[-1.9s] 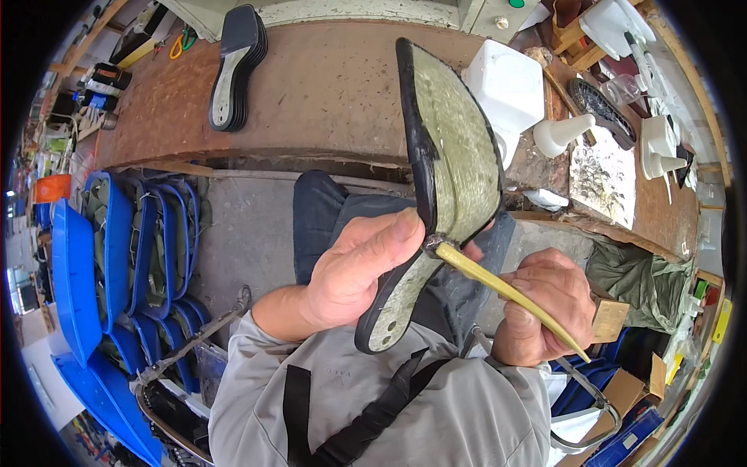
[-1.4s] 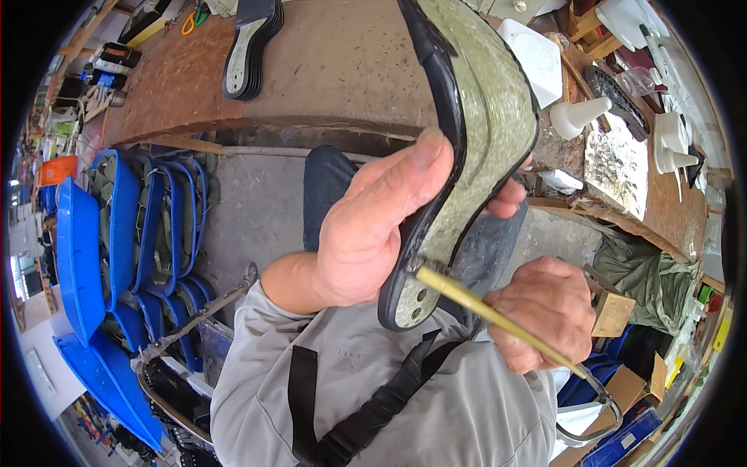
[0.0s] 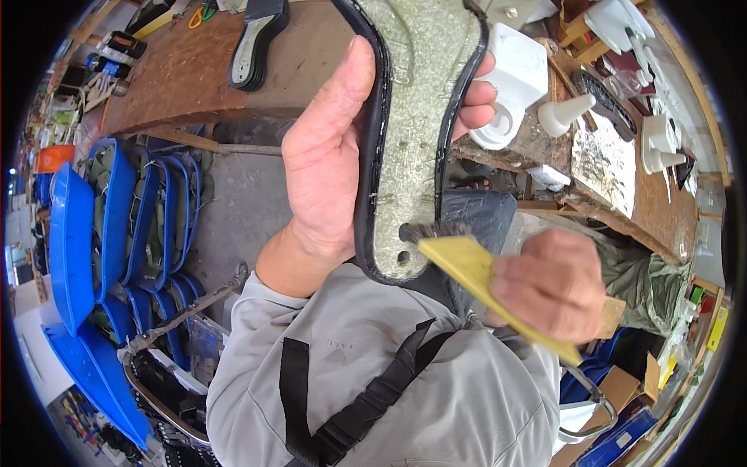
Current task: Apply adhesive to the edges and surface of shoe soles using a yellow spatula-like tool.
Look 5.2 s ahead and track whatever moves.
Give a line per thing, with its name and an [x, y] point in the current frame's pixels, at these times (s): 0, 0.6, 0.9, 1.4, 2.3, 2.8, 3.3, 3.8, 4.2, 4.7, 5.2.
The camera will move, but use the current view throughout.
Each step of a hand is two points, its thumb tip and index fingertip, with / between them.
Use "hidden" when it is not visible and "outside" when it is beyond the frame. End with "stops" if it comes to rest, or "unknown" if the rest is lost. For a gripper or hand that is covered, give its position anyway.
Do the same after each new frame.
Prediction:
yellow spatula-like glue brush: [490, 286] [543, 210] [582, 201] [602, 67] [628, 47] hidden [635, 29] [528, 102] [560, 111] [517, 142] [524, 141]
black-edged olive shoe sole: [413, 128] [434, 131] [438, 121] [424, 108] hidden hidden hidden hidden hidden hidden hidden
black-edged olive shoe sole: [252, 35] [252, 35] [252, 35] [252, 35] [252, 35] [252, 35] [252, 35] [250, 28] [347, 101] [402, 142] [415, 139]
left hand: [327, 40]/[447, 31] [371, 98]/[468, 88] [403, 161]/[469, 131] [393, 205]/[448, 179] unknown
right hand: [491, 327]/[505, 309] [531, 223]/[548, 195] [570, 218]/[586, 185] [588, 95]/[602, 74] [624, 38]/[613, 38] unknown

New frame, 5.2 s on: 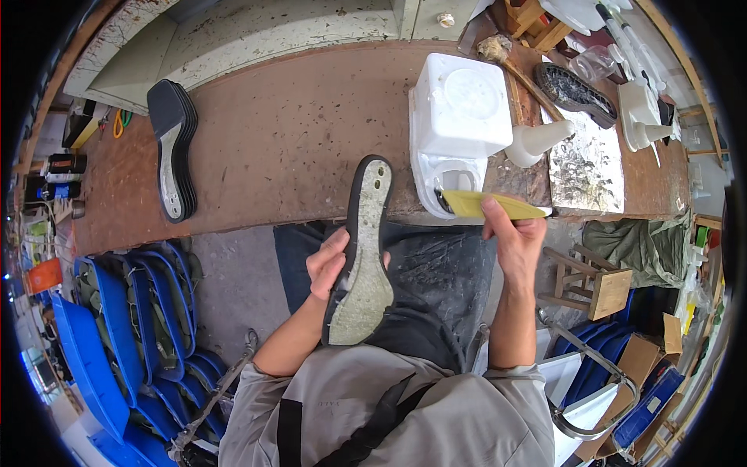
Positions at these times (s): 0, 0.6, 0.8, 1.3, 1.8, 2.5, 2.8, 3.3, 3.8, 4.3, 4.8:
yellow spatula-like glue brush: [490, 207] [497, 266] [487, 310] [471, 381] [504, 360] [478, 404] [468, 420] [444, 452] outside [502, 446] [516, 208]
black-edged olive shoe sole: [363, 255] [388, 297] [389, 305] [386, 316] [392, 341] [396, 339] [393, 344] [394, 354] [386, 395] [408, 417] [342, 278]
left hand: [381, 256]/[339, 233] [348, 336]/[400, 303] [347, 357]/[394, 306] [329, 383]/[390, 325] [337, 402]/[401, 346] [337, 390]/[400, 338] [334, 383]/[401, 332] [349, 393]/[411, 338] [340, 437]/[396, 373] [354, 461]/[416, 398] [370, 252]/[325, 247]
right hand: [490, 201]/[486, 200] [487, 265]/[498, 252] [476, 311]/[490, 298] [462, 385]/[475, 369] [494, 365]/[515, 348] [466, 408]/[480, 393] [456, 425]/[470, 413] [445, 452]/[454, 445] outside [497, 444]/[510, 440] [513, 207]/[507, 200]

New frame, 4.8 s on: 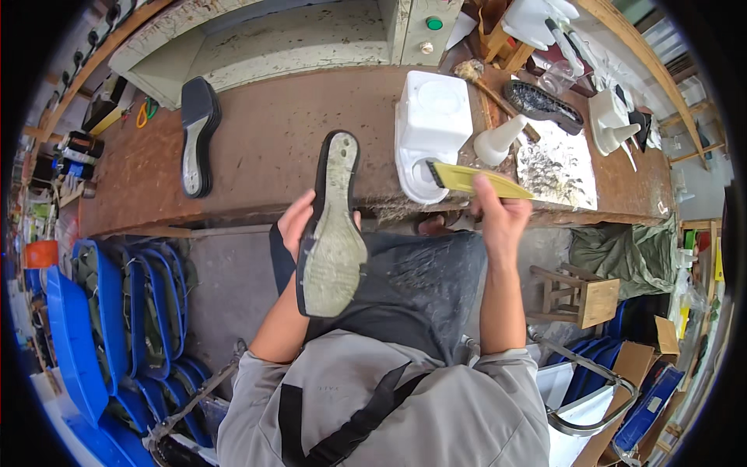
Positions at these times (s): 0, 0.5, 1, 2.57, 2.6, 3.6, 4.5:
yellow spatula-like glue brush: [479, 182] [454, 188] [440, 229] [438, 345] [434, 348] [450, 184] [417, 331]
black-edged olive shoe sole: [334, 228] [339, 212] [362, 232] [374, 281] [373, 280] [328, 220] [373, 273]
left hand: [357, 212]/[323, 196] [358, 200]/[325, 186] [369, 232]/[334, 222] [395, 247]/[349, 247] [394, 246]/[348, 244] [360, 198]/[307, 166] [393, 244]/[346, 208]
right hand: [475, 180]/[471, 177] [449, 184]/[447, 181] [437, 234]/[436, 228] [435, 352]/[446, 335] [429, 356]/[440, 340] [446, 184]/[445, 178] [409, 338]/[418, 319]

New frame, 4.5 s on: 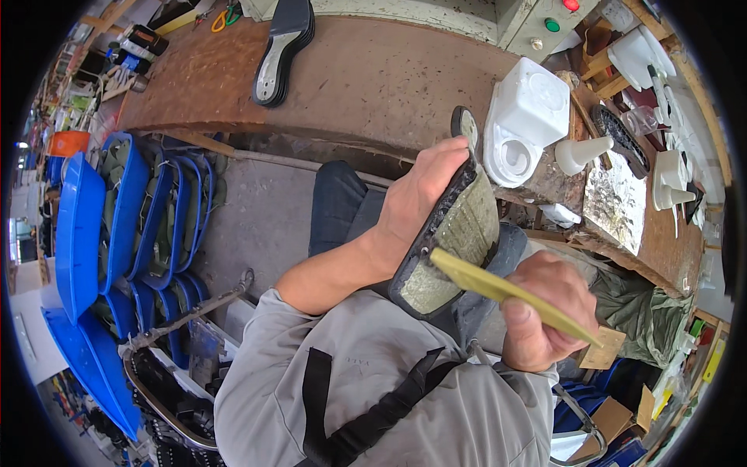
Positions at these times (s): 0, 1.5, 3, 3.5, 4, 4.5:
yellow spatula-like glue brush: [511, 294] [502, 386] [547, 348] [552, 180] [535, 177] [558, 163]
black-edged olive shoe sole: [455, 228] [450, 237] [423, 223] [383, 167] [425, 174] [472, 190]
left hand: [475, 208]/[461, 149] [474, 244]/[474, 177] [464, 278]/[489, 194] [344, 130]/[406, 128] [405, 152]/[442, 163] [442, 202]/[481, 218]
right hand: [499, 300]/[516, 282] [538, 377]/[544, 363] [525, 346]/[534, 327] [550, 174]/[545, 172] [533, 170]/[529, 172] [554, 167]/[555, 161]

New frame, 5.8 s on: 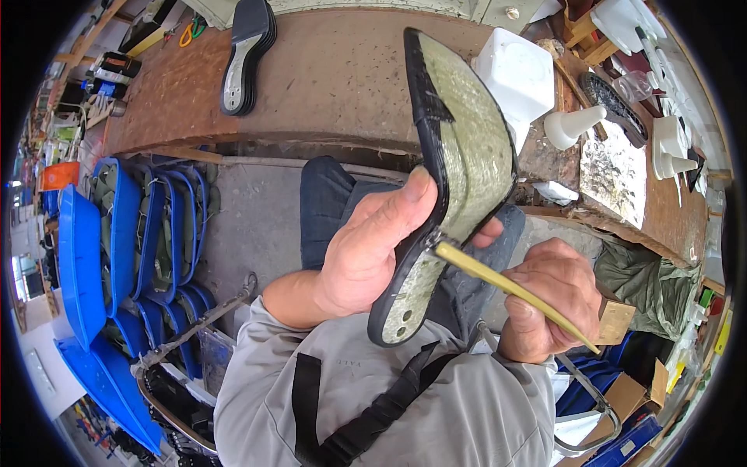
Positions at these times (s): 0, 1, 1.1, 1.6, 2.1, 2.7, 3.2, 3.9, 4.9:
yellow spatula-like glue brush: [514, 291] [429, 392] [464, 365] [486, 312] [471, 307] [591, 247] [544, 164] [565, 229] hidden
black-edged olive shoe sole: [455, 193] [399, 166] [401, 167] [404, 186] [400, 170] [400, 148] [362, 137] [314, 150] hidden
left hand: [413, 168]/[476, 160] [298, 109]/[407, 85] [306, 100]/[415, 81] [308, 95]/[432, 86] [296, 134]/[425, 115] [363, 303]/[400, 177] [320, 233]/[386, 145] [238, 135]/[291, 98] unknown
right hand: [497, 301]/[518, 276] [441, 395]/[438, 386] [444, 378]/[446, 367] [483, 386]/[496, 337] [453, 331]/[472, 310] [566, 279]/[585, 232] [526, 182]/[527, 159] [580, 230]/[573, 221] unknown

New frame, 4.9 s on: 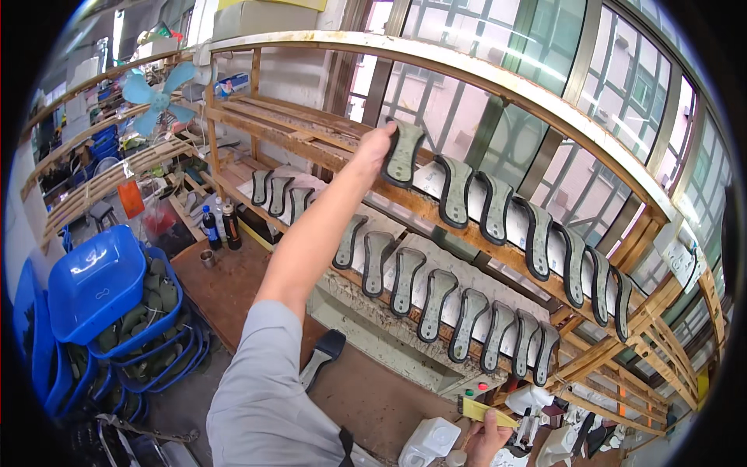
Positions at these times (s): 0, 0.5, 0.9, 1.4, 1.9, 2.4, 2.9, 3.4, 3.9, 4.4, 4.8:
yellow spatula-like glue brush: [487, 413] [496, 427] [472, 435] [424, 457] outside outside outside outside outside outside outside
black-edged olive shoe sole: [321, 356] [321, 356] [321, 356] [319, 353] [365, 457] [371, 459] outside outside outside outside outside
left hand: [393, 119]/[407, 127] [379, 120]/[383, 128] [329, 348]/[320, 343] [319, 361]/[306, 344] [380, 455]/[376, 438] [376, 461]/[372, 452] outside outside outside outside outside
right hand: [489, 412]/[486, 414] [501, 426]/[494, 430] [478, 432]/[471, 437] [428, 456]/[425, 456] outside/[430, 466] outside/[423, 466] outside outside outside outside outside

